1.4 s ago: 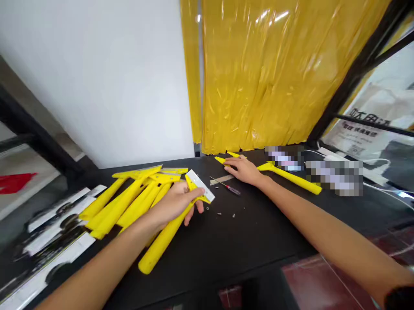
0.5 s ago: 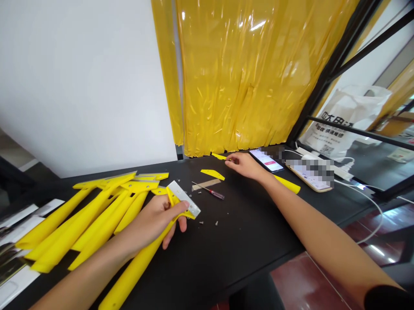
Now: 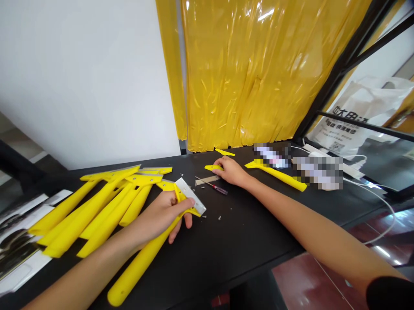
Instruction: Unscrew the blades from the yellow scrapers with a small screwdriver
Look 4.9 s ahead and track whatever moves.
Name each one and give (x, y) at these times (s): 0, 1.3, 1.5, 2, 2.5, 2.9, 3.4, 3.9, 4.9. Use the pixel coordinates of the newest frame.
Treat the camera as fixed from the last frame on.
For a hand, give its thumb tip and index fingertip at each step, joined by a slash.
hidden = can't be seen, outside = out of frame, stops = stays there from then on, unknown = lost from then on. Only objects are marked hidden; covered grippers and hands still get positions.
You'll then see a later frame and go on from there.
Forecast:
yellow scraper with blade: (157, 239) (167, 248) (169, 246) (167, 247) (166, 248) (168, 248) (166, 248) (164, 249) (158, 246)
yellow blade clamp plate: (215, 168) (201, 199) (201, 199) (199, 197) (200, 198) (201, 200) (196, 201) (198, 206) (196, 207)
left hand: (198, 198)/(191, 223) (202, 200)/(201, 216) (200, 201)/(203, 213) (201, 201)/(198, 218) (199, 200)/(199, 213) (197, 204)/(204, 206) (205, 205)/(203, 217) (206, 208)/(205, 221) (203, 206)/(198, 220)
right hand: (214, 170)/(214, 168) (197, 195)/(190, 194) (195, 197)/(191, 195) (197, 196)/(188, 189) (197, 196)/(189, 190) (198, 197)/(189, 192) (195, 202)/(193, 196) (195, 204)/(201, 200) (193, 204)/(197, 205)

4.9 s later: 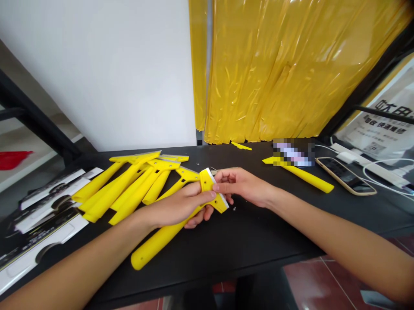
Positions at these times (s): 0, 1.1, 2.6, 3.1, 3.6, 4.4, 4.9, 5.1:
yellow scraper with blade: (177, 223) (176, 198) (190, 218) (192, 219) (193, 220) (193, 219) (184, 213) (183, 208)
yellow blade clamp plate: (213, 192) (191, 164) (199, 173) (198, 174) (198, 175) (203, 174) (206, 178) (207, 175)
left hand: (220, 193)/(215, 205) (201, 166)/(196, 180) (208, 179)/(208, 189) (208, 180)/(207, 188) (209, 180)/(207, 188) (213, 180)/(210, 188) (212, 181)/(211, 187) (209, 177)/(203, 173)
right hand: (212, 189)/(214, 191) (220, 178)/(216, 177) (215, 181)/(213, 183) (212, 182)/(212, 184) (212, 181)/(213, 183) (213, 182)/(211, 178) (214, 184)/(214, 184) (213, 181)/(214, 181)

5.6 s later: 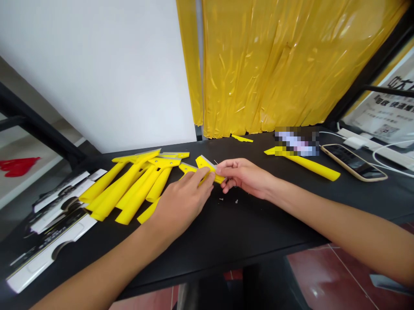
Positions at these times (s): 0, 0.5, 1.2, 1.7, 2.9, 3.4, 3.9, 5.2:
yellow scraper with blade: (201, 176) (171, 198) (171, 188) (169, 188) (173, 193) (172, 193) (171, 192) (176, 205)
yellow blade clamp plate: (209, 169) (193, 165) (191, 155) (186, 154) (192, 160) (192, 160) (192, 160) (211, 180)
small red-handled screwdriver: hidden (226, 175) (234, 143) (228, 157) (223, 164) (223, 162) (225, 159) (239, 142)
left hand: (209, 189)/(217, 178) (198, 170)/(200, 167) (191, 156)/(186, 157) (189, 154)/(184, 155) (196, 159)/(190, 161) (197, 160)/(190, 163) (197, 160)/(192, 163) (210, 179)/(202, 183)
right hand: (214, 172)/(217, 175) (219, 159)/(224, 165) (233, 143)/(239, 142) (232, 143)/(229, 151) (224, 155)/(224, 158) (223, 155)/(223, 159) (228, 150)/(227, 154) (254, 128)/(248, 132)

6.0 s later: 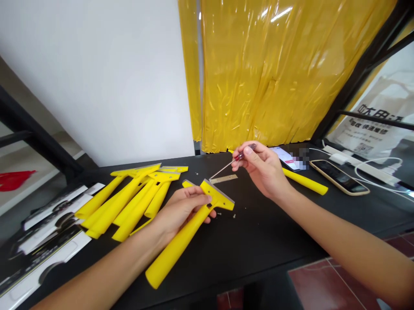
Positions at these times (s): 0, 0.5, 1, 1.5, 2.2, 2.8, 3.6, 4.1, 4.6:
yellow scraper with blade: (188, 230) (176, 213) (181, 219) (183, 223) (182, 222) (183, 220) (177, 216) (166, 201) (171, 204)
yellow blade clamp plate: (217, 196) (202, 180) (211, 189) (217, 193) (216, 193) (214, 193) (206, 188) (188, 170) (195, 173)
small red-handled screwdriver: (233, 161) (234, 162) (230, 161) (229, 166) (230, 168) (229, 170) (222, 170) (205, 160) (214, 166)
left hand: (217, 199)/(211, 199) (199, 183)/(193, 182) (207, 190)/(202, 190) (210, 193)/(207, 196) (209, 191)/(208, 195) (210, 191)/(204, 195) (205, 184)/(200, 188) (190, 170)/(182, 172) (195, 173)/(186, 175)
right hand: (246, 150)/(241, 152) (247, 152)/(241, 153) (242, 155)/(238, 153) (242, 160)/(237, 158) (243, 161)/(240, 162) (240, 163)/(236, 163) (233, 171)/(228, 166) (214, 162)/(208, 158) (222, 165)/(218, 163)

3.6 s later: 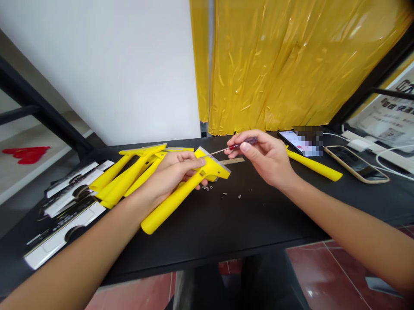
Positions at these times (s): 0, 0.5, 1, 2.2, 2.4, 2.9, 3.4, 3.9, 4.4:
yellow scraper with blade: (182, 191) (171, 177) (176, 180) (177, 180) (177, 180) (179, 181) (168, 151) (198, 166) (190, 170)
yellow blade clamp plate: (212, 166) (194, 147) (200, 151) (201, 152) (201, 152) (199, 148) (183, 132) (204, 133) (199, 135)
small red-handled screwdriver: (230, 147) (213, 135) (221, 142) (221, 145) (220, 146) (224, 156) (226, 144) (235, 134) (232, 143)
left hand: (211, 163)/(206, 166) (195, 147)/(187, 150) (201, 151)/(191, 153) (202, 154)/(194, 154) (200, 153)/(195, 154) (200, 152)/(194, 154) (185, 144)/(180, 136) (209, 134)/(204, 137) (203, 137)/(199, 137)
right hand: (242, 148)/(237, 143) (222, 136)/(216, 133) (231, 141)/(226, 140) (232, 147)/(227, 143) (232, 149)/(226, 145) (222, 167)/(228, 158) (232, 147)/(230, 149) (240, 135)/(242, 140) (232, 144)/(237, 156)

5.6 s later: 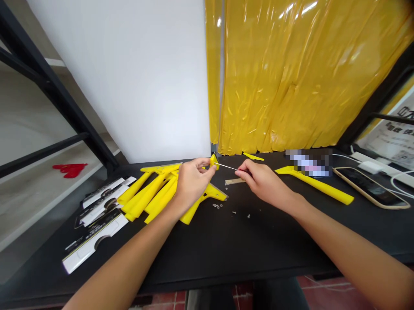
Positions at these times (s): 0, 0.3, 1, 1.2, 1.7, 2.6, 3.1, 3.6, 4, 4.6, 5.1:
yellow scraper with blade: (205, 176) (203, 176) (205, 176) (205, 177) (204, 176) (206, 176) (204, 175) (194, 191) (194, 193) (200, 197) (203, 198)
yellow blade clamp plate: (214, 161) (212, 162) (212, 164) (213, 165) (213, 165) (214, 164) (214, 163) (206, 163) (210, 165) (217, 169) (221, 171)
small red-handled screwdriver: (237, 170) (236, 170) (238, 173) (236, 172) (238, 170) (238, 174) (236, 175) (246, 199) (240, 214) (243, 173) (240, 179)
small silver screw: (234, 213) (234, 213) (234, 213) (234, 213) (234, 213) (234, 213) (234, 213) (234, 213) (232, 212) (233, 175) (230, 179)
left hand: (217, 168)/(215, 164) (215, 167)/(213, 164) (214, 169)/(212, 166) (214, 169)/(211, 166) (214, 168)/(212, 165) (215, 169)/(214, 165) (216, 167)/(212, 164) (214, 168)/(210, 167) (215, 172)/(215, 172) (223, 175)/(220, 176) (229, 180)/(227, 180)
right hand: (238, 173)/(242, 177) (234, 175)/(236, 174) (237, 170)/(242, 182) (234, 175)/(240, 178) (236, 172)/(238, 176) (235, 168)/(245, 182) (234, 168)/(238, 184) (237, 213)/(239, 209) (235, 215)/(233, 217) (233, 177)/(232, 176) (234, 178)/(232, 180)

